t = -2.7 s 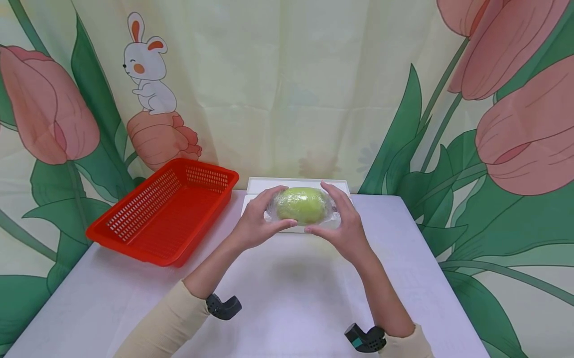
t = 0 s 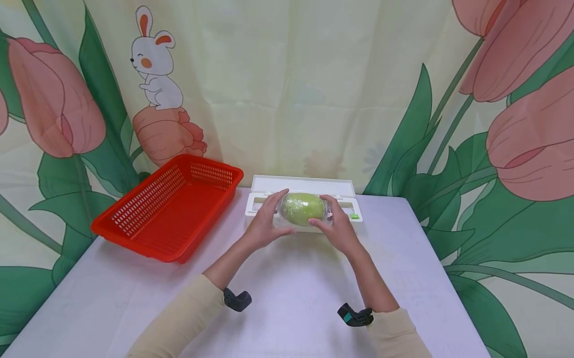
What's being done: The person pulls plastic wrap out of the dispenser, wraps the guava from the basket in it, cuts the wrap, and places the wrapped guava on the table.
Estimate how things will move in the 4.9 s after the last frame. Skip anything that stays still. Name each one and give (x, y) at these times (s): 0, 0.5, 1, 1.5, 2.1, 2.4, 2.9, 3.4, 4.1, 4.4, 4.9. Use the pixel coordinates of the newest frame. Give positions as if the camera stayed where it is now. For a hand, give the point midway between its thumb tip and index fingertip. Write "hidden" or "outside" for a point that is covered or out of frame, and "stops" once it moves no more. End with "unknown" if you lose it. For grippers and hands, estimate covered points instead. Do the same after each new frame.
green guava: (302, 209) (304, 209) (302, 207) (302, 205) (303, 204) (303, 203) (305, 200) (307, 198) stops
left hand: (295, 211) (296, 210) (294, 208) (294, 206) (295, 204) (296, 203) stops

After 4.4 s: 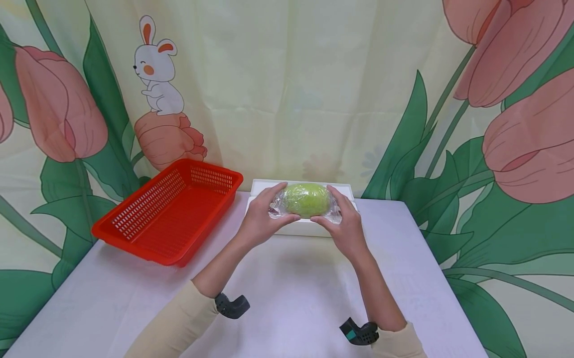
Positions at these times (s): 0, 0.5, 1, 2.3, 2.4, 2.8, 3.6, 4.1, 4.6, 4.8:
green guava: (307, 200) (308, 200) (307, 203) (300, 231) (300, 232) (300, 234) (299, 236) stops
clear plastic wrap sheet: (306, 203) (307, 203) (307, 205) (299, 230) (298, 231) (299, 233) stops
left hand: (296, 201) (296, 201) (298, 203) (296, 227) (296, 230) (296, 236) (295, 239) (295, 240) (291, 232) (286, 228)
right hand: (323, 203) (324, 203) (325, 207) (308, 232) (308, 233) (307, 234) (308, 235) (308, 238) (319, 231) (327, 228)

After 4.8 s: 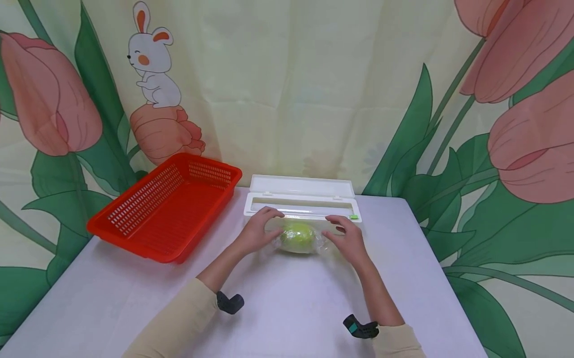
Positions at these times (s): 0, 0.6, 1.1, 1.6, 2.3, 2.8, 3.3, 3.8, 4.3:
left hand: (286, 225) (272, 216) (267, 212) (261, 205) stops
right hand: (328, 226) (345, 219) (354, 218) (354, 218) (352, 218) (348, 218) (349, 218) (349, 216) (355, 214)

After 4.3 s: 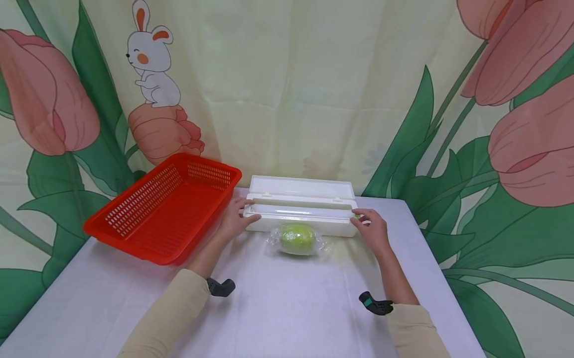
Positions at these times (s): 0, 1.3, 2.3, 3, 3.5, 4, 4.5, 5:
small green cutter slider: (356, 218) (352, 218) (339, 218) (333, 217) stops
left hand: (259, 209) (259, 209) (260, 209) (259, 209) (265, 208) (280, 209) (292, 212) (299, 212)

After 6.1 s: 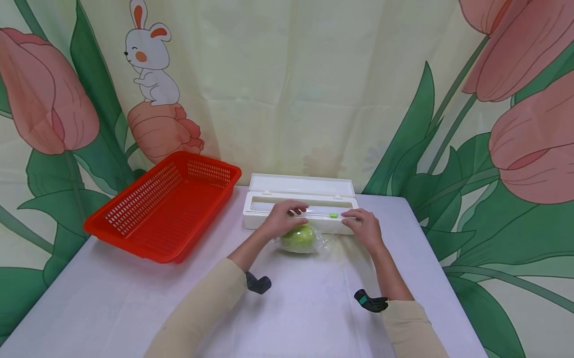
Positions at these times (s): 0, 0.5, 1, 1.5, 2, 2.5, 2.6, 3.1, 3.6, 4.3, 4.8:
left hand: (311, 215) (317, 215) (323, 215) (327, 215) (332, 216) (335, 216) (336, 217) (336, 217) (333, 216) (327, 216) (323, 216)

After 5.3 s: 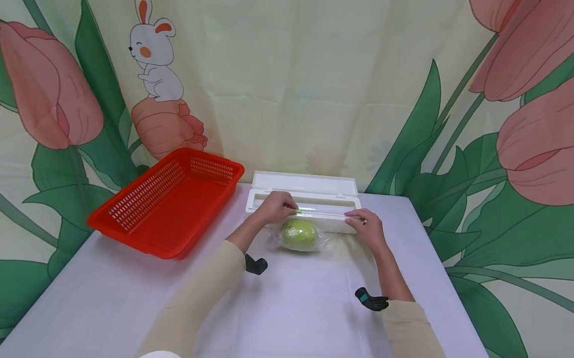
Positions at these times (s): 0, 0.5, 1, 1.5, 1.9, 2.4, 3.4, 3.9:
small green cutter slider: (298, 211) (258, 209) (256, 209) stops
left hand: (300, 212) (261, 208) (258, 208) (254, 208) (265, 210) (265, 213) (287, 231) (287, 233)
right hand: (351, 217) (351, 217) (350, 217) (351, 217) (351, 216) (351, 218) (335, 224) (315, 231)

